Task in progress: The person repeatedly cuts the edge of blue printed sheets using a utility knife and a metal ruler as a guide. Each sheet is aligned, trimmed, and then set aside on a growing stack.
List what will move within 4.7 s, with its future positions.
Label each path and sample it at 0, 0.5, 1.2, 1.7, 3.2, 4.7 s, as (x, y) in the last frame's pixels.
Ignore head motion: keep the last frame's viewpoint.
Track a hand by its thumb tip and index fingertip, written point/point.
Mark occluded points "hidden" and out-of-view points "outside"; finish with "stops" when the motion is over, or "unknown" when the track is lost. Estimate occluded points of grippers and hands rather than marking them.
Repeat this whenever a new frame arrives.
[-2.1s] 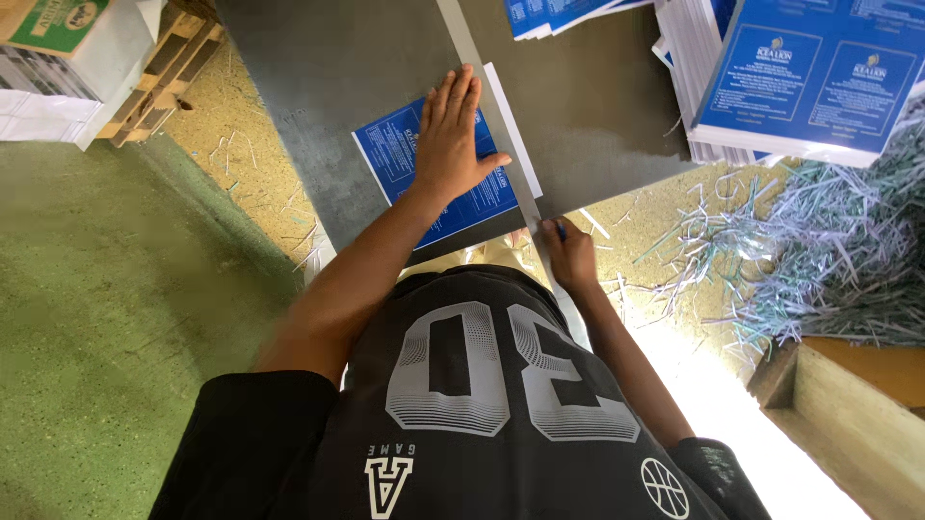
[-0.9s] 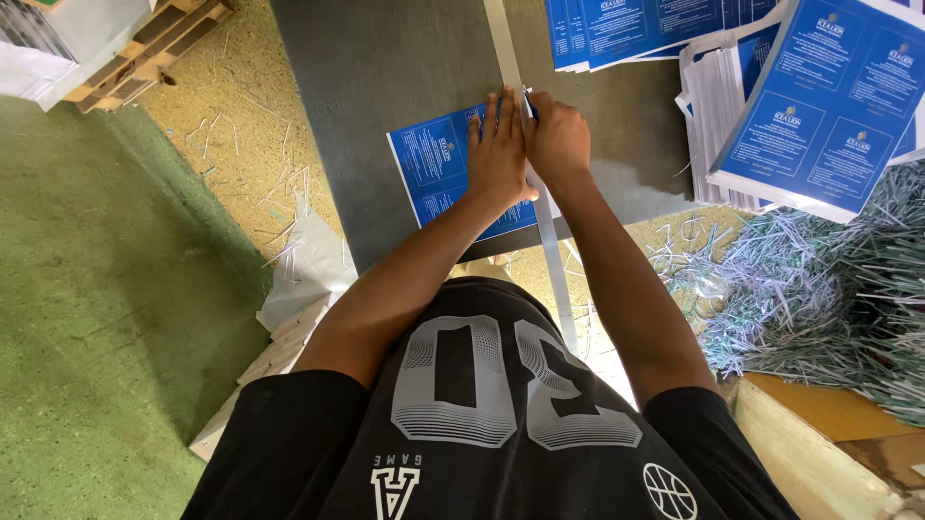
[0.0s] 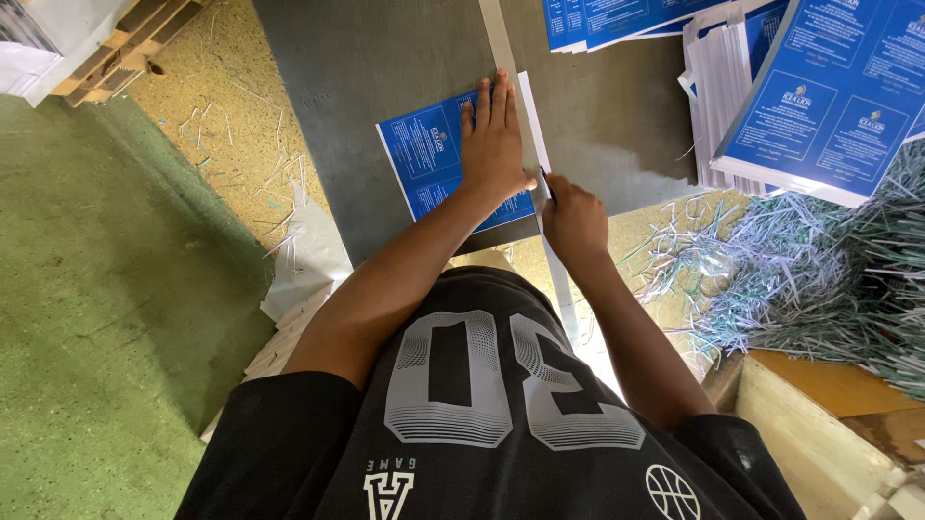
long metal ruler: (526, 150) (528, 152) (529, 155) (532, 158) (532, 161) (611, 147)
blue utility knife: (548, 188) (561, 235) (568, 228) (572, 193) (558, 205) (642, 298)
blue printed sheet: (462, 157) (462, 157) (462, 157) (462, 157) (462, 157) (398, 131)
left hand: (540, 183)/(511, 84) (540, 183)/(512, 85) (539, 183)/(511, 84) (538, 187)/(511, 84) (534, 185)/(512, 87) (354, 121)/(340, 100)
right hand: (557, 202)/(546, 183) (571, 253)/(561, 237) (571, 240)/(573, 226) (576, 203)/(577, 195) (566, 224)/(562, 215) (635, 293)/(650, 276)

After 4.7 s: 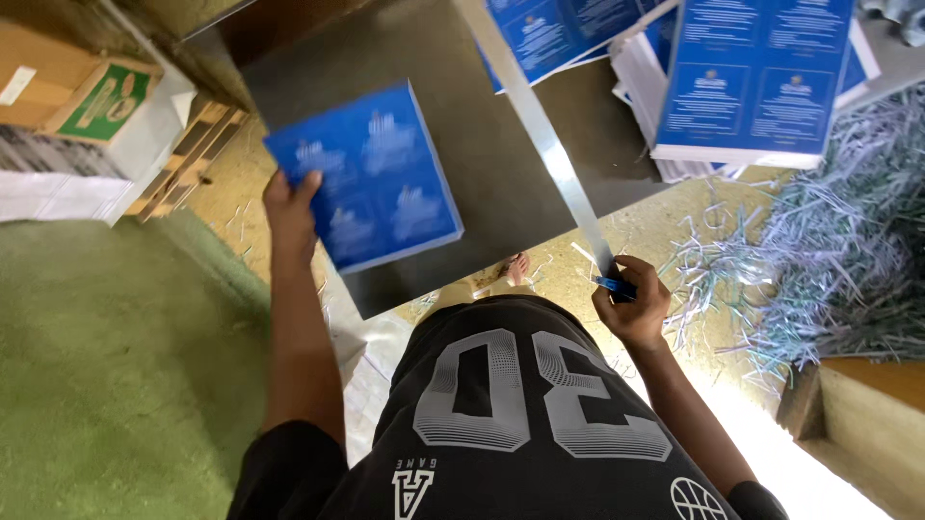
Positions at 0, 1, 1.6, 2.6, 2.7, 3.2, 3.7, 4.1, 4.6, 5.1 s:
long metal ruler: (552, 153) (765, 150) (814, 164) (809, 184) (814, 186) (820, 184) (819, 180) (814, 159) (603, 123) (554, 147)
blue utility knife: (616, 286) (708, 355) (725, 378) (727, 356) (730, 357) (730, 356) (728, 352) (720, 339) (642, 292) (607, 285)
blue printed sheet: (370, 176) outside (528, 4) stops
blue printed sheet: (754, 61) (754, 61) (754, 61) (756, 49) (763, 45) (764, 44) (769, 34) (717, 61) (460, 185) (444, 177)
left hand: (326, 170)/(313, 157) outside outside (693, 107)/(683, 110) (686, 100)/(678, 114) (713, 105)/(705, 105) (729, 107)/(701, 91) (592, 84)/(651, 40) (387, 216)/(411, 201) (488, 185)/(459, 144)
right hand: (610, 283)/(616, 262) (698, 343)/(722, 325) (715, 364)/(742, 347) (717, 344)/(742, 329) (720, 343)/(746, 329) (718, 343)/(747, 329) (716, 340)/(744, 325) (708, 326)/(736, 310) (627, 281)/(642, 260) (592, 275)/(602, 252)

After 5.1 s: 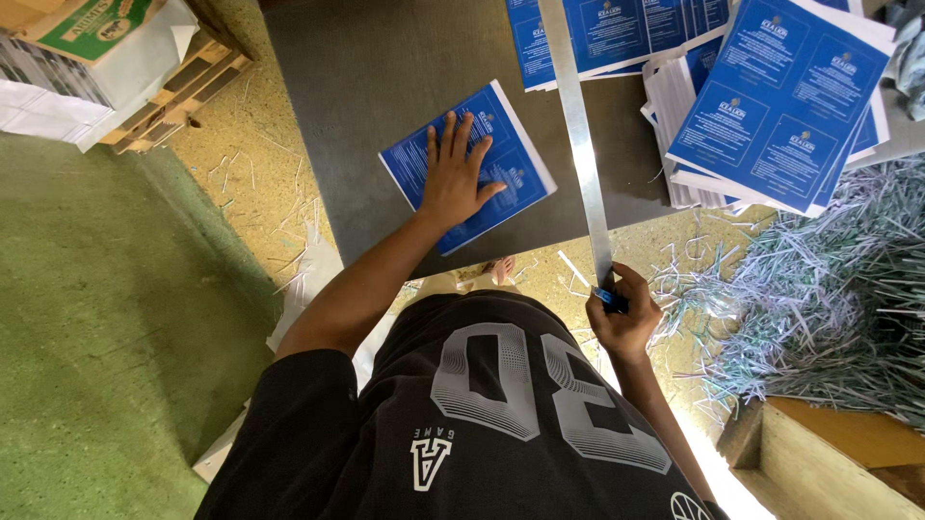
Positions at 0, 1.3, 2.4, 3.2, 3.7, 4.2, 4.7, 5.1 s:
long metal ruler: (584, 156) (517, 177) stops
blue utility knife: (611, 299) (557, 258) (561, 251) (561, 252) (560, 252) (559, 251) (561, 251) (575, 231)
left hand: (510, 182)/(489, 135) (517, 163)/(501, 116) (522, 169)/(496, 103) (522, 168)/(496, 102) (521, 167)/(497, 103) (522, 168)/(496, 102) (521, 168)/(497, 102) (523, 182)/(495, 101)
right hand: (598, 287)/(612, 267) (544, 254)/(548, 258) (544, 248)/(548, 262) (545, 248)/(550, 263) (544, 250)/(548, 263) (545, 249)/(548, 262) (544, 249)/(549, 262) (565, 230)/(575, 229)

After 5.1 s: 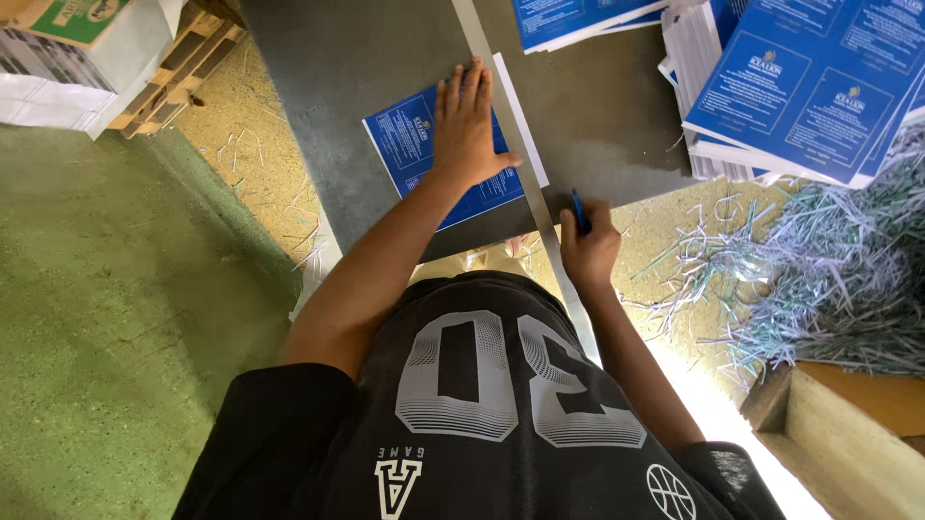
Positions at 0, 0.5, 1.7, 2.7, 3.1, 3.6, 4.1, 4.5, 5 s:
long metal ruler: (520, 159) (519, 152) (514, 145) (515, 150) (518, 150) (481, 99) (561, 106) (764, 144) (844, 174)
blue utility knife: (580, 212) (507, 77) (522, 132) (564, 220) (542, 219) (555, 238) (614, 274) (668, 317) (693, 372)
blue printed sheet: (454, 146) (454, 146) (454, 146) (454, 146) (454, 146) (418, 177) (360, 167) outside outside
left hand: (523, 160)/(488, 70) (525, 170)/(488, 70) (530, 165)/(487, 70) (526, 167)/(485, 67) (528, 167)/(484, 70) (443, 146)/(405, 106) (296, 178)/(284, 177) (429, 10)/outside outside
right hand: (569, 212)/(579, 210) (520, 88)/(502, 70) (536, 151)/(520, 134) (574, 237)/(566, 216) (550, 233)/(552, 190) (553, 246)/(560, 243) (603, 265)/(620, 267) (660, 296)/(669, 311) (684, 353)/(699, 365)

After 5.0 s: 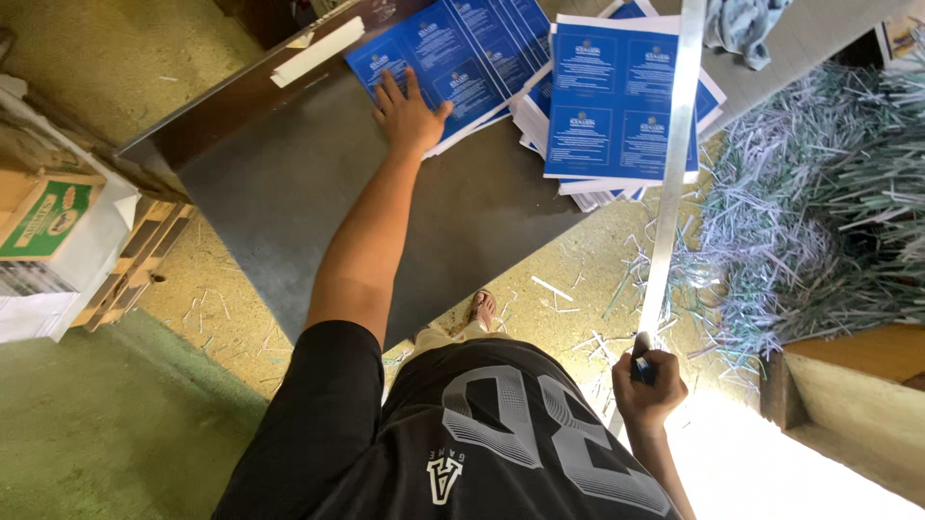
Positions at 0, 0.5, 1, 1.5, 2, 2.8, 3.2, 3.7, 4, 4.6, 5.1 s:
long metal ruler: (673, 176) (699, 182) (693, 188) (546, 189) (446, 228) (428, 239) stops
blue utility knife: (643, 370) (658, 349) (653, 352) (586, 319) (527, 313) (489, 294) (488, 281) (490, 277) (489, 279) stops
blue printed sheet: (426, 78) (425, 151) stops
blue printed sheet: (622, 104) (616, 104) (573, 126) (392, 253) (375, 254) stops
left hand: (450, 99)/(406, 69) (541, 168)/(582, 137) (493, 159)/(495, 177) (323, 277)/(330, 270) (422, 240)/(396, 211) (419, 228)/(385, 197) (427, 223)/(375, 188) (427, 229)/(376, 189) stops
right hand: (630, 355)/(645, 361) (646, 331)/(659, 345) (640, 335)/(656, 341) (574, 307)/(588, 289) (521, 308)/(516, 294) (482, 297)/(486, 295) (474, 287)/(496, 303) (475, 286)/(498, 302) (474, 288)/(497, 303) (470, 291)/(477, 303) (471, 292)/(475, 303)

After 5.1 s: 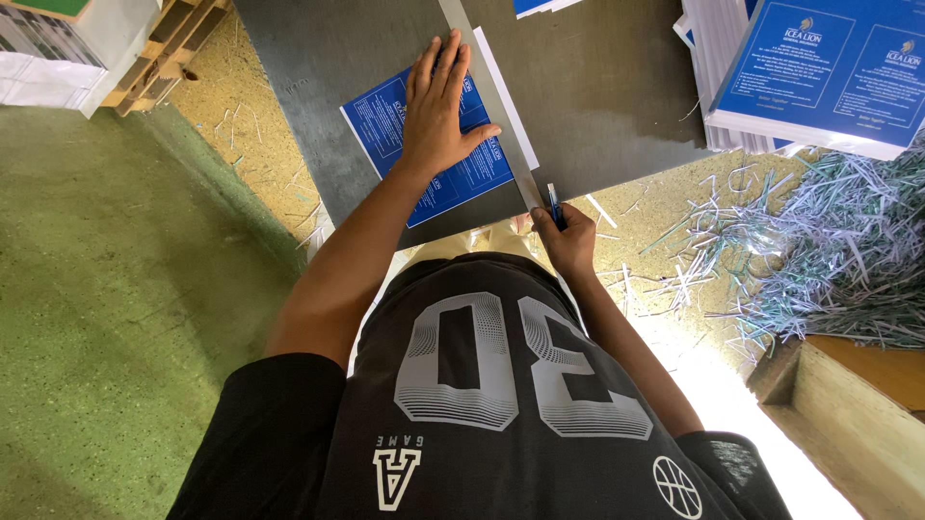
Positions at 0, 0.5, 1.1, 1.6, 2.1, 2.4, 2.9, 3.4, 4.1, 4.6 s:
blue utility knife: (556, 207) (556, 208) (556, 206) (555, 206) (555, 207) (556, 206) (557, 207) (556, 207) (586, 188) (492, 54)
left hand: (505, 123)/(468, 48) (504, 123)/(467, 47) (505, 122)/(469, 48) (504, 122)/(469, 46) (504, 122)/(470, 47) (505, 124)/(469, 46) (506, 123)/(470, 48) (503, 123)/(468, 43) (514, 146)/(466, 42) (516, 149)/(467, 42)
right hand: (536, 211)/(535, 225) (536, 212)/(541, 230) (536, 212)/(540, 229) (537, 212)/(539, 229) (536, 213)/(542, 231) (536, 212)/(537, 225) (536, 212)/(539, 227) (536, 212)/(539, 227) (573, 190)/(579, 204) (506, 70)/(487, 33)

